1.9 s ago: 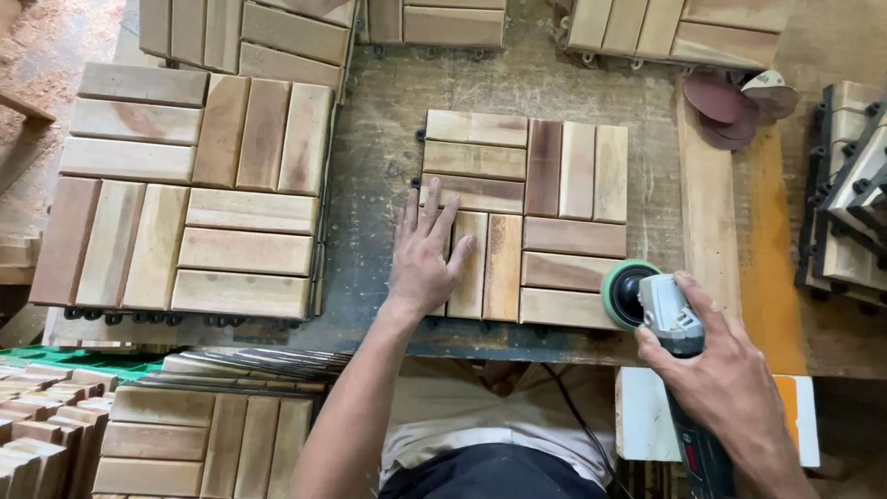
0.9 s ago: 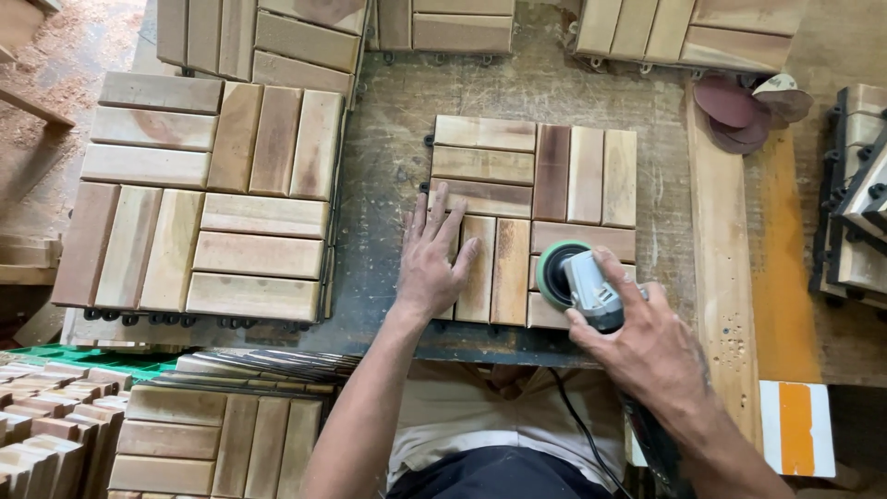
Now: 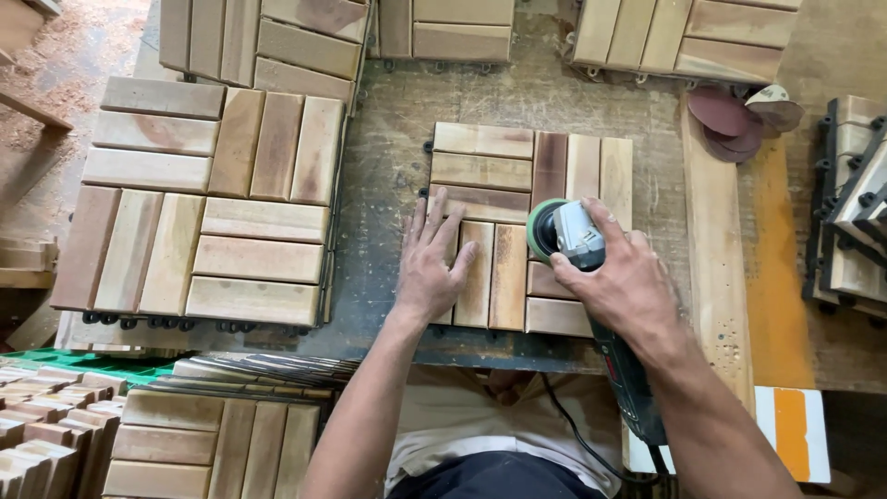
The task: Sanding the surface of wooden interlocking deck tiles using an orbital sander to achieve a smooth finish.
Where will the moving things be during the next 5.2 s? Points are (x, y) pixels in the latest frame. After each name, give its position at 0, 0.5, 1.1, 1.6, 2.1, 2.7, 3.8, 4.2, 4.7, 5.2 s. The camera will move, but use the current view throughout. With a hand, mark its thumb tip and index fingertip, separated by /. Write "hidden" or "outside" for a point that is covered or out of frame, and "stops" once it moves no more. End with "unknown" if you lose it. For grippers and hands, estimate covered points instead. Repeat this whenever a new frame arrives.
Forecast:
corded sander with green pad: (601, 308) (657, 291) (603, 280) (663, 206) (638, 197) (528, 186) (498, 187) (541, 189) (621, 205) (588, 223)
left hand: (478, 248)/(465, 210) (476, 246)/(464, 208) (503, 235)/(468, 187) (508, 238)/(468, 188) (491, 227)/(469, 188) (453, 221)/(428, 185) (433, 208)/(404, 179) (447, 212)/(417, 179) (452, 213)/(420, 177) (457, 211)/(424, 179)
right hand: (556, 260)/(588, 203) (617, 243)/(659, 190) (555, 237)/(586, 178) (628, 151)/(665, 102) (595, 148)/(633, 98) (475, 142)/(500, 82) (440, 146)/(460, 86) (492, 143)/(518, 83) (589, 152)/(621, 97) (544, 172)/(576, 115)

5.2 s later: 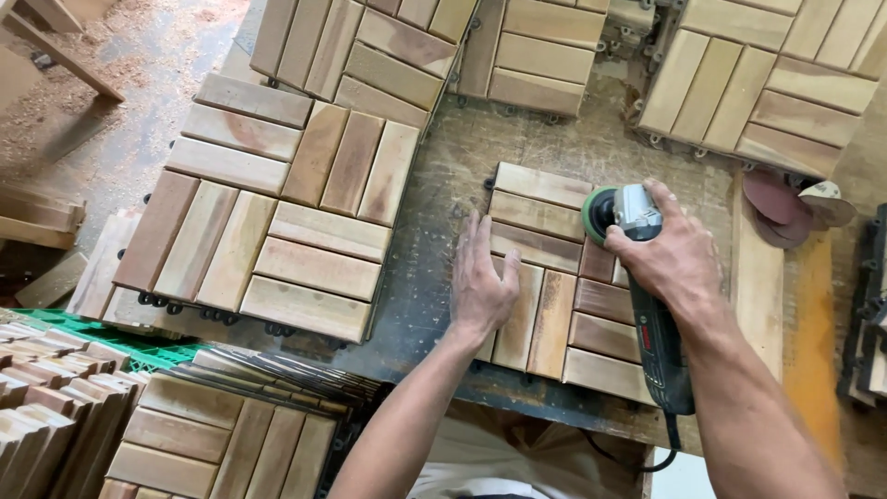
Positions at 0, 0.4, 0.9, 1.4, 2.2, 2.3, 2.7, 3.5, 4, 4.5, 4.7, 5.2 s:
corded sander with green pad: (647, 287) (599, 275) (562, 263) (576, 261) (585, 270) (574, 267) (555, 260) (609, 285) (642, 331) (570, 347) (577, 332) (697, 280)
left hand: (515, 252)/(486, 215) (509, 249)/(475, 218) (493, 257)/(468, 215) (492, 263)/(468, 215) (492, 264)/(472, 216) (492, 264)/(472, 217) (490, 263)/(471, 217) (503, 264)/(484, 219) (495, 243)/(480, 215) (451, 241)/(463, 218) (448, 249)/(457, 225) (479, 265)/(470, 228)
right hand: (613, 231)/(649, 182) (557, 221)/(588, 169) (514, 214)/(542, 160) (531, 211)/(559, 156) (542, 220)/(573, 165) (530, 217)/(558, 163) (509, 213)/(535, 159) (565, 232)/(594, 179) (600, 276)/(633, 222) (516, 302)/(538, 236) (528, 286)/(552, 222) (751, 215)/(701, 215)

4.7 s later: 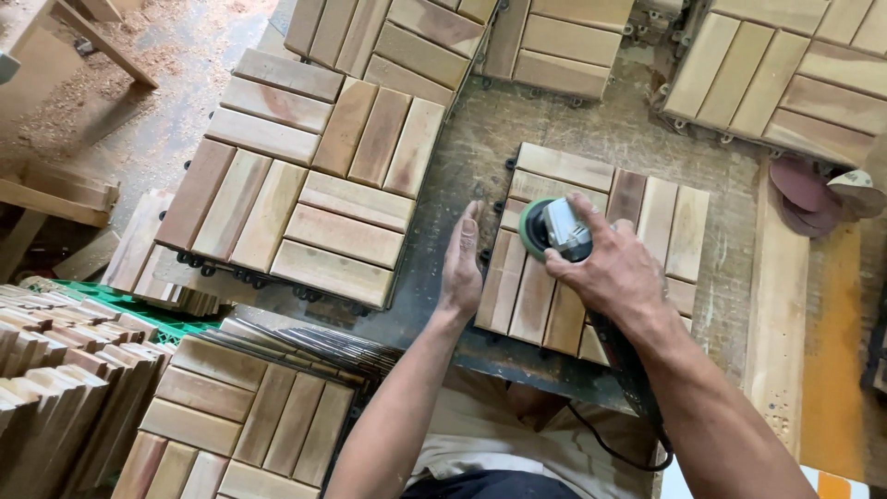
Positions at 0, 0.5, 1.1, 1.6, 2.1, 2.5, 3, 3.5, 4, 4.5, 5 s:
corded sander with green pad: (593, 305) (717, 254) (682, 297) (688, 290) (726, 285) (693, 273) (632, 230) (604, 221) (628, 233) (638, 232) (605, 235)
left hand: (470, 220)/(478, 201) (500, 234)/(490, 203) (500, 238)/(495, 210) (506, 237)/(503, 218) (538, 255)/(510, 214) (531, 226)/(517, 186) (499, 211)/(497, 186) (481, 204)/(479, 181) (487, 205)/(483, 184) stops
right hand: (546, 259)/(572, 197) (774, 187)/(723, 191) (654, 275)/(668, 258) (630, 246)/(696, 247) (690, 224)/(771, 235) (653, 220)/(709, 214) (578, 184)/(643, 163) (548, 185)/(592, 143) (577, 196)/(614, 142) (594, 197)/(619, 136) (556, 196)/(573, 136)

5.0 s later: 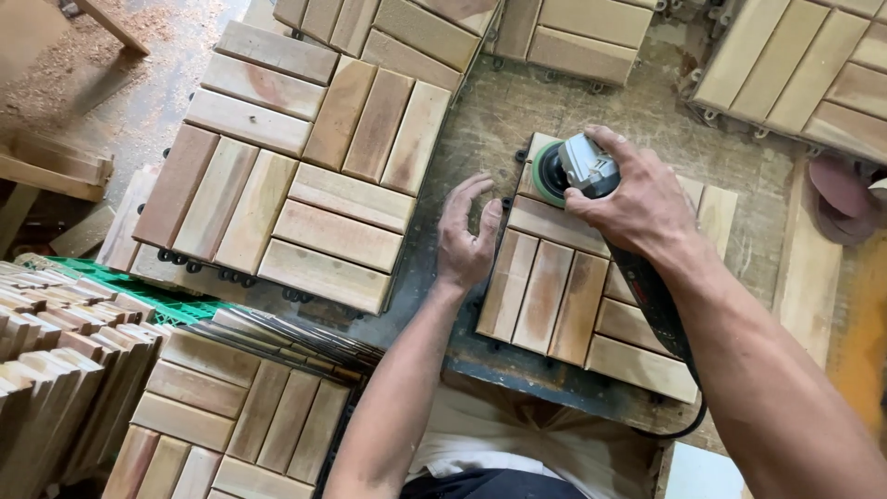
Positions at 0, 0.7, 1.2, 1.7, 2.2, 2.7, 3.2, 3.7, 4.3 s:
corded sander with green pad: (621, 241) (595, 225) (631, 241) (707, 261) (766, 290) (769, 357) (726, 378) (706, 353) (711, 259)
left hand: (498, 203)/(493, 183) (567, 271)/(495, 212) (582, 279)/(528, 214) (605, 246)/(565, 178) (608, 251)/(598, 191) (610, 250)/(597, 190) (590, 226)/(588, 190) (575, 214)/(564, 176) (580, 217)/(568, 177)
right hand: (569, 196)/(591, 129) (542, 175)/(567, 118) (583, 192)/(612, 135) (671, 198)/(712, 146) (739, 219)/(786, 173) (730, 289)/(776, 238) (681, 320)/(720, 261) (653, 299)/(691, 239) (672, 194)/(716, 146)

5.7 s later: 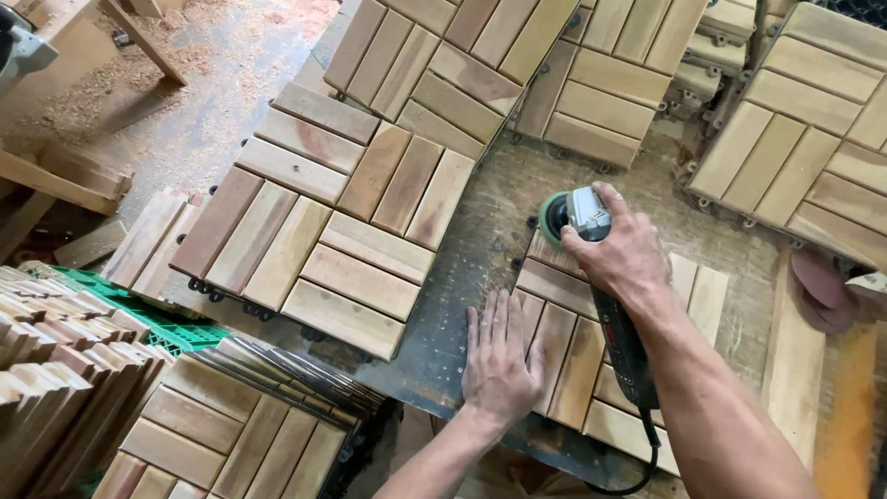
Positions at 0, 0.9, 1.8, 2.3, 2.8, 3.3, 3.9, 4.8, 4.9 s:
corded sander with green pad: (606, 287) (595, 307) (721, 368) (756, 416) (722, 446) (689, 436) (685, 497) outside outside
left hand: (542, 343)/(515, 295) (541, 340)/(520, 301) (589, 288)/(571, 239) (587, 287)/(577, 241) (586, 287)/(576, 242) (582, 285)/(574, 242) (581, 285)/(573, 243) (580, 277)/(572, 238) (576, 270)/(568, 235)
right hand: (566, 228)/(599, 183) (553, 252)/(584, 205) (691, 300)/(736, 261) (728, 343)/(775, 306) (684, 373)/(732, 331) (644, 370)/(683, 320) (638, 439)/(674, 382) (582, 476)/(615, 403) (576, 476)/(609, 402)

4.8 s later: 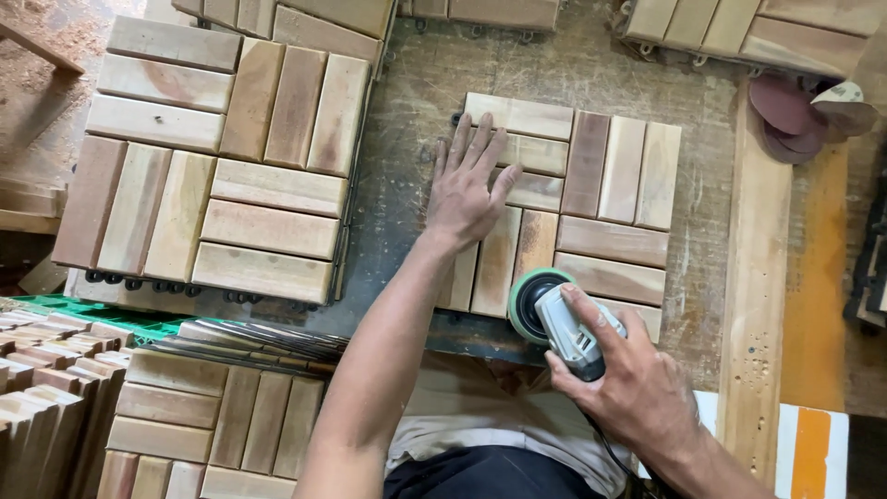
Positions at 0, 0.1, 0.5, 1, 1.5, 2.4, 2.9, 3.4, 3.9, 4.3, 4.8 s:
corded sander with green pad: (610, 394) (606, 394) (614, 349) (633, 291) (605, 287) (556, 346) (545, 254) (556, 335) (676, 300) (664, 386) (703, 404)
left hand: (516, 167)/(503, 126) (506, 159)/(497, 123) (496, 153)/(495, 122) (497, 152)/(496, 122) (459, 132)/(481, 115) (431, 135)/(473, 122) (396, 148)/(426, 139) (412, 164)/(424, 152) (526, 240)/(505, 182) (539, 280)/(521, 207) (533, 382)/(528, 295)
right hand: (550, 368)/(570, 289) (545, 368)/(564, 290) (550, 319)/(576, 240) (582, 234)/(619, 168) (546, 237)/(574, 166) (498, 327)/(506, 242) (484, 214)/(501, 138) (491, 317)/(502, 239) (628, 243)/(668, 179) (612, 344)/(643, 270) (657, 352)/(709, 288)

